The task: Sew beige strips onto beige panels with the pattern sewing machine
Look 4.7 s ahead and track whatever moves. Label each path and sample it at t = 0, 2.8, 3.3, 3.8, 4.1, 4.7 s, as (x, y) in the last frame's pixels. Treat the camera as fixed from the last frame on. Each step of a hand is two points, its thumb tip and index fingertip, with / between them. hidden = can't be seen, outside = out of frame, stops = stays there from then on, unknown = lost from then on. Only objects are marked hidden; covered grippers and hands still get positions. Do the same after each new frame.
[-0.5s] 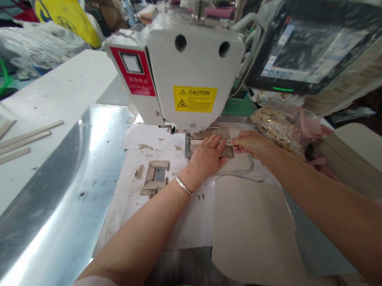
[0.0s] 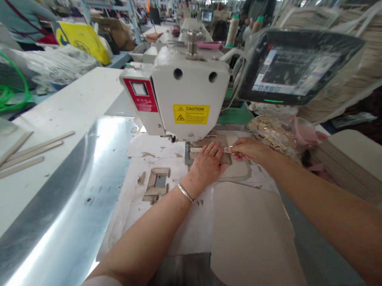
narrow beige strip: (21, 167) (21, 167) (21, 167) (30, 151) (157, 164) (218, 171)
small gold metal buckle: (230, 150) hidden hidden hidden (236, 185) (235, 175)

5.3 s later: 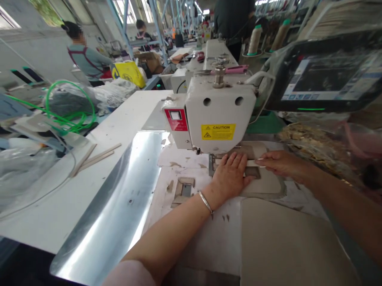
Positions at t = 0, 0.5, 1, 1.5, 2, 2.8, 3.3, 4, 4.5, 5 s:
narrow beige strip: (238, 162) (236, 161) (236, 161) (238, 161) (238, 162) (233, 162) (237, 163) (237, 162) (230, 161) (208, 162)
small gold metal buckle: (260, 163) (255, 160) (254, 162) (259, 161) (258, 161) (255, 162) (258, 162) (259, 162) (249, 162) (229, 161)
left hand: (254, 177)/(246, 157) (253, 176)/(244, 155) (252, 178)/(247, 158) (252, 177)/(247, 155) (251, 178)/(247, 156) (253, 178)/(250, 160) (235, 179)/(231, 162) (224, 174)/(217, 164) (215, 174)/(208, 164) (195, 173)/(190, 163)
right hand: (249, 161)/(260, 165) (250, 159)/(256, 163) (252, 161)/(258, 165) (254, 159)/(260, 158) (255, 160)/(260, 158) (253, 163)/(259, 162) (251, 164)/(259, 163) (256, 163)/(258, 164) (247, 163)/(250, 165) (227, 162)/(228, 164)

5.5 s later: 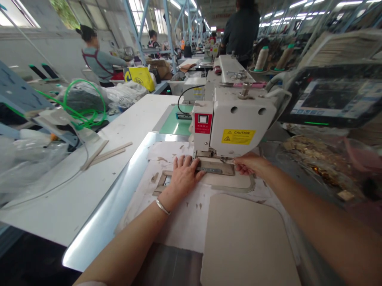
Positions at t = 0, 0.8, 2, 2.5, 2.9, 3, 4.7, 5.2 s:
beige rounded panel: (248, 242) (248, 242) (248, 242) (275, 277) (279, 270) (279, 262) hidden (254, 170)
narrow beige strip: (217, 160) (245, 163) outside hidden hidden hidden hidden hidden
small gold metal buckle: (236, 162) (266, 165) hidden hidden hidden hidden hidden hidden
left hand: (204, 171)/(199, 161) (221, 185)/(219, 175) (271, 223)/(268, 213) (253, 214)/(259, 206) (252, 211)/(257, 214) (242, 198)/(245, 205) (256, 233)/(246, 201) (250, 217)/(238, 190)
right hand: (233, 163)/(235, 164) (263, 166)/(265, 166) unknown

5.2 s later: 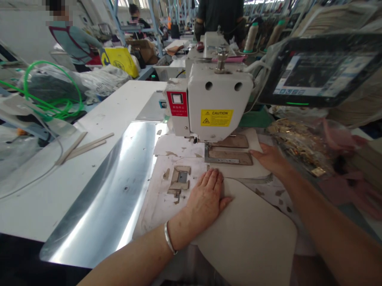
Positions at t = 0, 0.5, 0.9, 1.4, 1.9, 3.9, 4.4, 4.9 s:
narrow beige strip: (87, 149) (87, 149) (87, 149) (87, 149) (87, 149) (68, 152) (105, 154) (153, 156)
left hand: (231, 198)/(222, 174) (231, 196)/(223, 178) (226, 193)/(219, 178) (226, 192)/(218, 178) (222, 192)/(217, 177) (100, 151)/(95, 148) unknown
right hand: (249, 149)/(250, 147) (270, 190)/(261, 179) (266, 184)/(259, 177) (268, 188)/(260, 175) (268, 179)/(263, 176) unknown

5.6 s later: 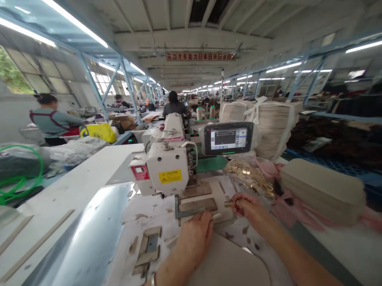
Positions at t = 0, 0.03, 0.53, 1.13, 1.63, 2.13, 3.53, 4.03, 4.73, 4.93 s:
narrow beige strip: (212, 217) (213, 216) (214, 215) (205, 220) (199, 221) (196, 215) (189, 202) (193, 198) stops
small gold metal buckle: (230, 204) (233, 203) (227, 216) (219, 214) (216, 218) (216, 207) hidden hidden (215, 197) (216, 196)
left hand: (209, 223)/(212, 223) (209, 223)/(212, 222) (208, 222)/(211, 223) (206, 226)/(208, 227) (209, 226)/(211, 220) (211, 216)/(208, 207) (208, 218)/(196, 199) (203, 217)/(199, 198) (212, 212)/(208, 197) (212, 212)/(208, 196)
right hand: (235, 204)/(234, 203) (237, 202)/(236, 202) (224, 210)/(224, 213) (218, 216)/(213, 214) (217, 229)/(209, 215) (214, 211)/(220, 213) (201, 197)/(210, 198) (211, 195)/(213, 194) (212, 196)/(216, 198) (212, 196)/(216, 198)

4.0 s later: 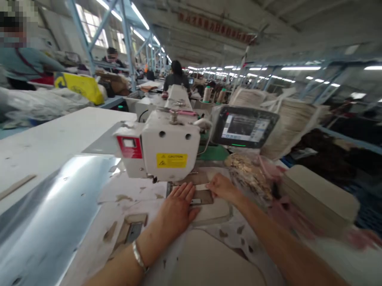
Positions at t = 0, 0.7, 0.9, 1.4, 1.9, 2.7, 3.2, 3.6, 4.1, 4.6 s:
left hand: (198, 207)/(196, 187) (210, 204)/(207, 187) (210, 204)/(208, 186) (210, 203)/(208, 185) (209, 204)/(206, 182) (209, 203)/(207, 183) (210, 202)/(210, 187) (199, 207)/(196, 189) (185, 204)/(177, 193) (184, 204)/(176, 192)

